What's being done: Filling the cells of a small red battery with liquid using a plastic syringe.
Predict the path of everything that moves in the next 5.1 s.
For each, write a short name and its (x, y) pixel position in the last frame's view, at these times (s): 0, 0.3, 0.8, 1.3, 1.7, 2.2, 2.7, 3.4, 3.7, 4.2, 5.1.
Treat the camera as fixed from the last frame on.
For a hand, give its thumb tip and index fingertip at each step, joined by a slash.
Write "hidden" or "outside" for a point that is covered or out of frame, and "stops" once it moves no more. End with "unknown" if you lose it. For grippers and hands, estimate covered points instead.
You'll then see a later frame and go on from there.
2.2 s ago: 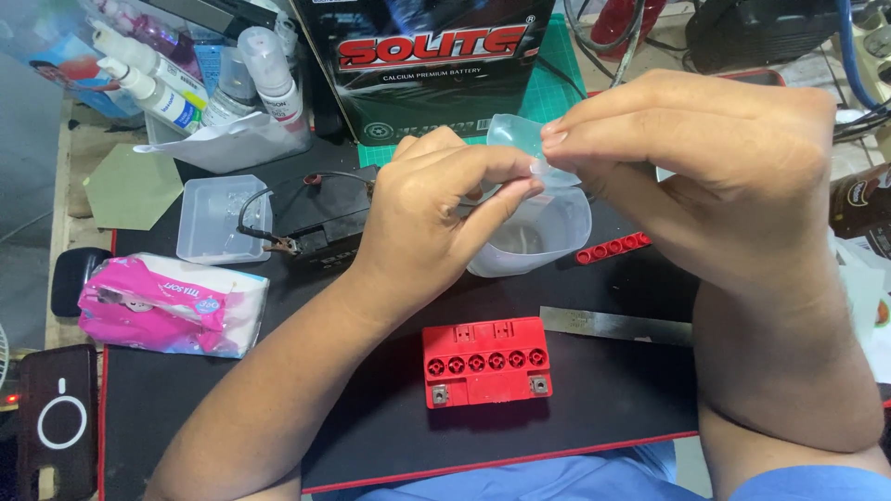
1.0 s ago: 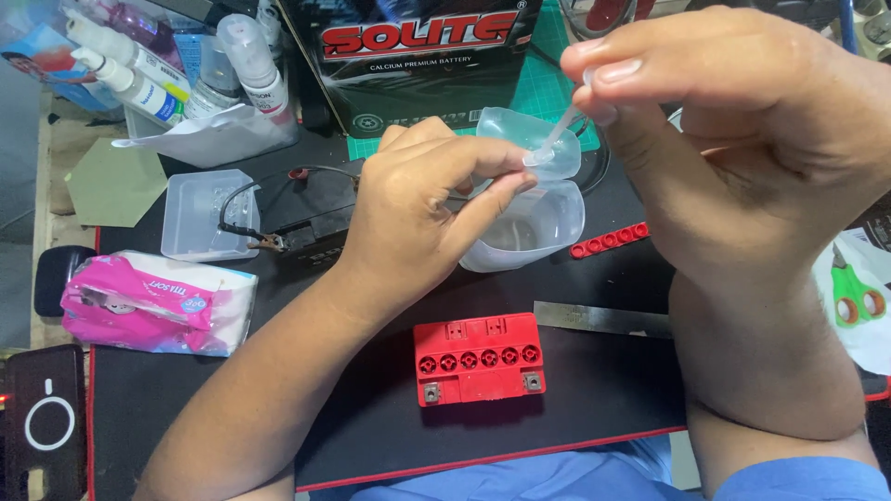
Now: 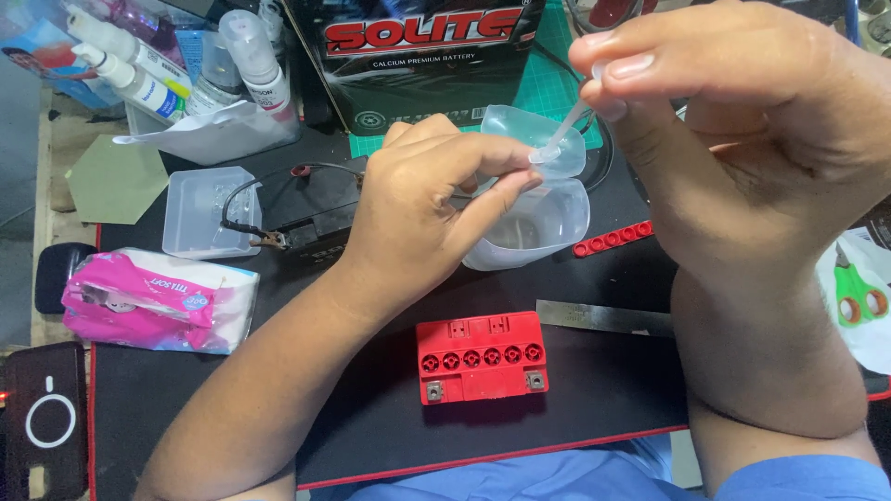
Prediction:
translucent plastic syringe: (543, 154) (543, 155) (545, 155) (549, 156) (550, 156) (550, 156) (550, 156) (547, 145) (552, 141) (752, 252) (588, 354)
left hand: (529, 176)/(531, 170) (531, 176)/(529, 170) (531, 175)/(528, 170) (534, 180)/(530, 171) (536, 179)/(530, 171) (536, 180)/(531, 172) (536, 181)/(533, 172) (531, 170)/(525, 169) (537, 176)/(526, 169) (483, 166)/(500, 166) (538, 209)/(534, 218)
right hand: (563, 94)/(591, 78) (555, 98)/(590, 72) (550, 110)/(584, 70) (549, 124)/(590, 70) (540, 127)/(586, 61) (536, 134)/(582, 53) (529, 139)/(576, 43) (545, 175)/(632, 18) (557, 143)/outside (816, 260)/(791, 201) (586, 363)/(712, 336)

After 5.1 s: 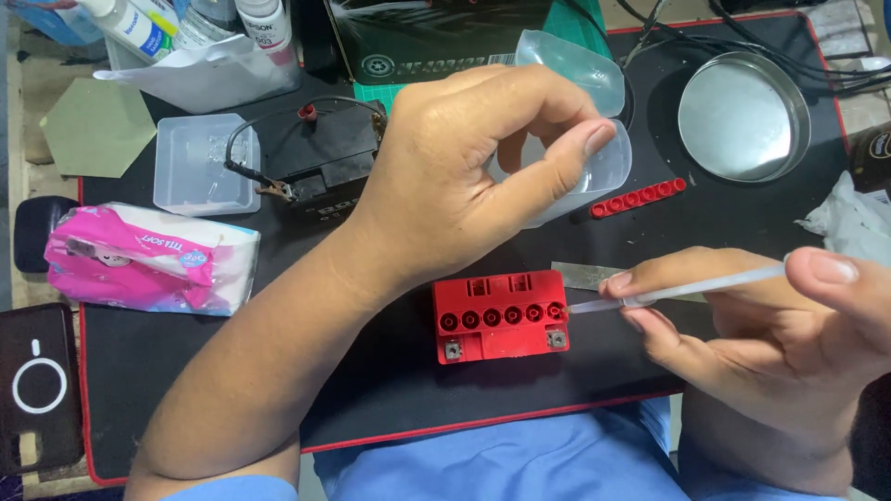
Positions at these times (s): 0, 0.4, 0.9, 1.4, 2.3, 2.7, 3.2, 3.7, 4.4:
translucent plastic syringe: (633, 301) (614, 300) (604, 309) (602, 311) (586, 311) (584, 311) (607, 319) (720, 85) (598, 87)
left hand: (597, 133)/(587, 148) (609, 151)/(593, 167) (602, 149)/(588, 167) (604, 151)/(588, 171) (603, 150)/(588, 169) (604, 150)/(588, 169) (597, 147)/(586, 160) (581, 104)/(593, 97) (586, 106)/(586, 90)
right hand: (622, 314)/(797, 268) (610, 328)/(738, 286) (614, 323)/(681, 300) (615, 322)/(653, 311) (608, 330)/(606, 323) (609, 324)/(600, 319) (643, 333)/(643, 324) (776, 92)/(833, 51) (608, 66)/(618, 68)

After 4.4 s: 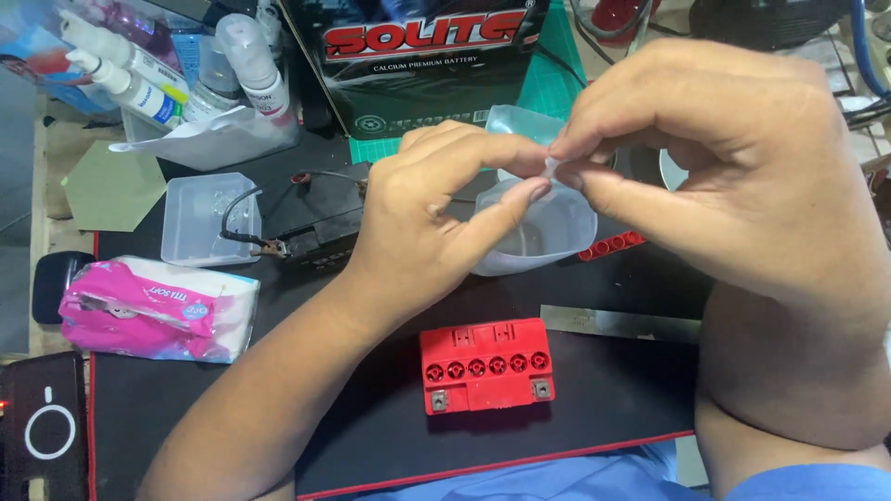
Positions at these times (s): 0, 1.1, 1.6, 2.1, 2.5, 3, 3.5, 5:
right hand: (558, 151)/(563, 157) (539, 152)/(539, 163) (543, 146)/(546, 156) (553, 130)/(560, 139) (546, 119)/(565, 83) (556, 139)/(590, 48) (558, 127)/(630, 43) (577, 105)/(677, 23)

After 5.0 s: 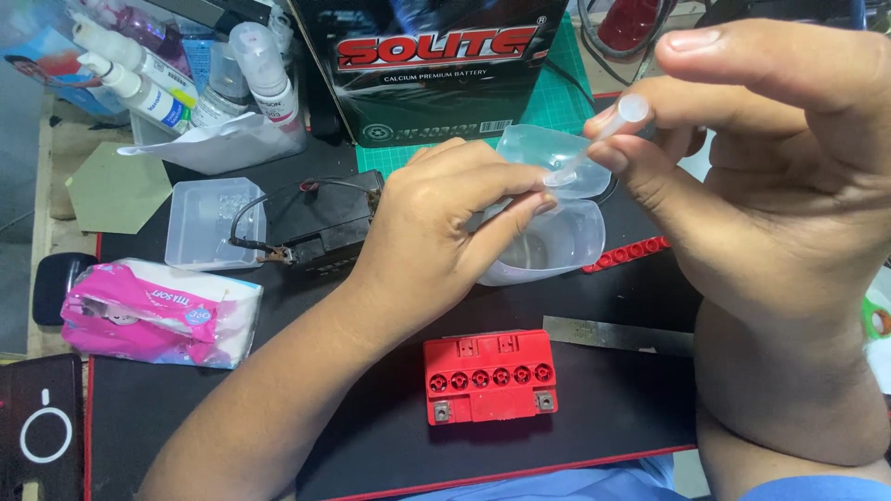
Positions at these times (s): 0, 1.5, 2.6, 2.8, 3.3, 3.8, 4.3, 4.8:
translucent plastic syringe: (560, 178) (571, 180) (744, 294) (646, 388) (615, 384) (594, 388) (589, 384) (579, 380)
left hand: (547, 202)/(550, 186) (548, 199)/(561, 194) (544, 218)/(564, 205) (543, 212)/(558, 206) (547, 219)/(564, 214) (547, 223)/(564, 222) (551, 236)/(572, 236) (549, 241)/(571, 238)
right hand: (590, 124)/(692, 50) (598, 131)/(675, 62) (739, 291)/(800, 259) (628, 395)/(786, 336) (681, 397)/(625, 380) (690, 407)/(602, 387) (665, 402)/(580, 372) (623, 391)/(582, 381)

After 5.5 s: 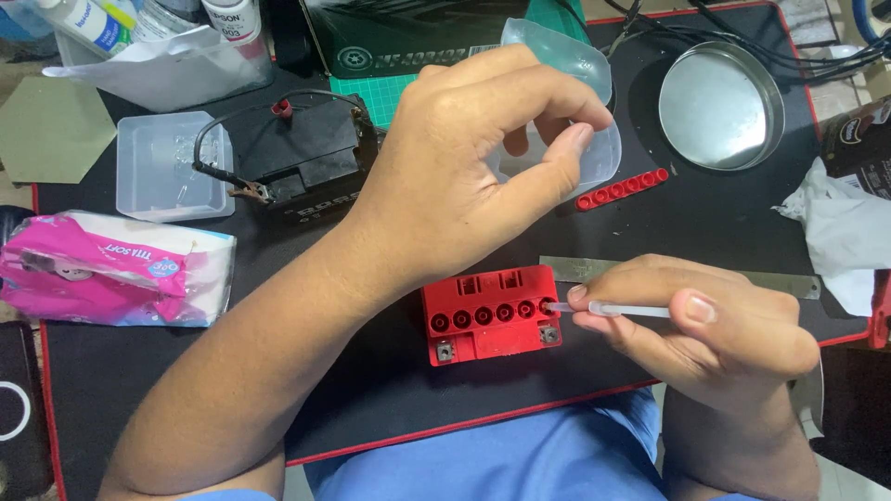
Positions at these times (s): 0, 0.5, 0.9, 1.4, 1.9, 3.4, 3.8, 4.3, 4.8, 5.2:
translucent plastic syringe: (597, 308) (594, 311) (591, 313) (581, 314) (579, 305) (585, 83) (580, 84) (579, 83) (587, 76) (587, 77)
left hand: (578, 137)/(600, 134) (575, 141)/(599, 139) (574, 143)/(598, 141) (577, 140)/(599, 143) (579, 140)/(602, 141) (568, 106)/(573, 85) (569, 104)/(581, 83) (567, 106)/(569, 95) (568, 107)/(576, 94) (568, 109)/(576, 94)
right hand: (584, 313)/(691, 304) (598, 314)/(647, 307) (588, 319)/(622, 315) (582, 319)/(596, 323) (602, 312)/(622, 298) (588, 74)/(601, 64) (589, 66)/(591, 66) (592, 55)/(607, 77) (620, 18)/(654, 43) (663, 8)/(711, 22)

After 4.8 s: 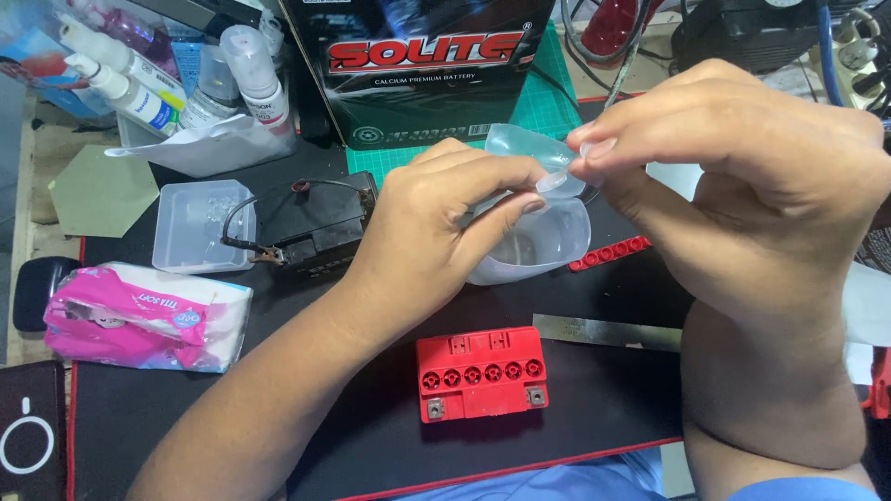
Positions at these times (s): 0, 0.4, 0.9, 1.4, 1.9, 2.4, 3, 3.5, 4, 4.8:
translucent plastic syringe: (551, 181) (552, 181) (552, 182) (551, 183) (556, 187) (557, 188) (559, 185) (555, 178) (545, 170) (715, 298)
left hand: (539, 201)/(546, 190) (540, 202)/(546, 190) (540, 201)/(546, 190) (540, 201)/(546, 190) (541, 209)/(549, 190) (539, 212)/(550, 193) (538, 211)/(549, 191) (536, 208)/(548, 176) (528, 196)/(538, 179) (499, 186)/(515, 156)
right hand: (574, 141)/(598, 165) (607, 136)/(642, 152) (615, 123)/(662, 145) (606, 129)/(651, 151) (613, 127)/(662, 147) (618, 128)/(664, 147) (619, 125)/(677, 117) (598, 152)/(636, 86) (541, 186)/(603, 48) (731, 293)/(731, 259)

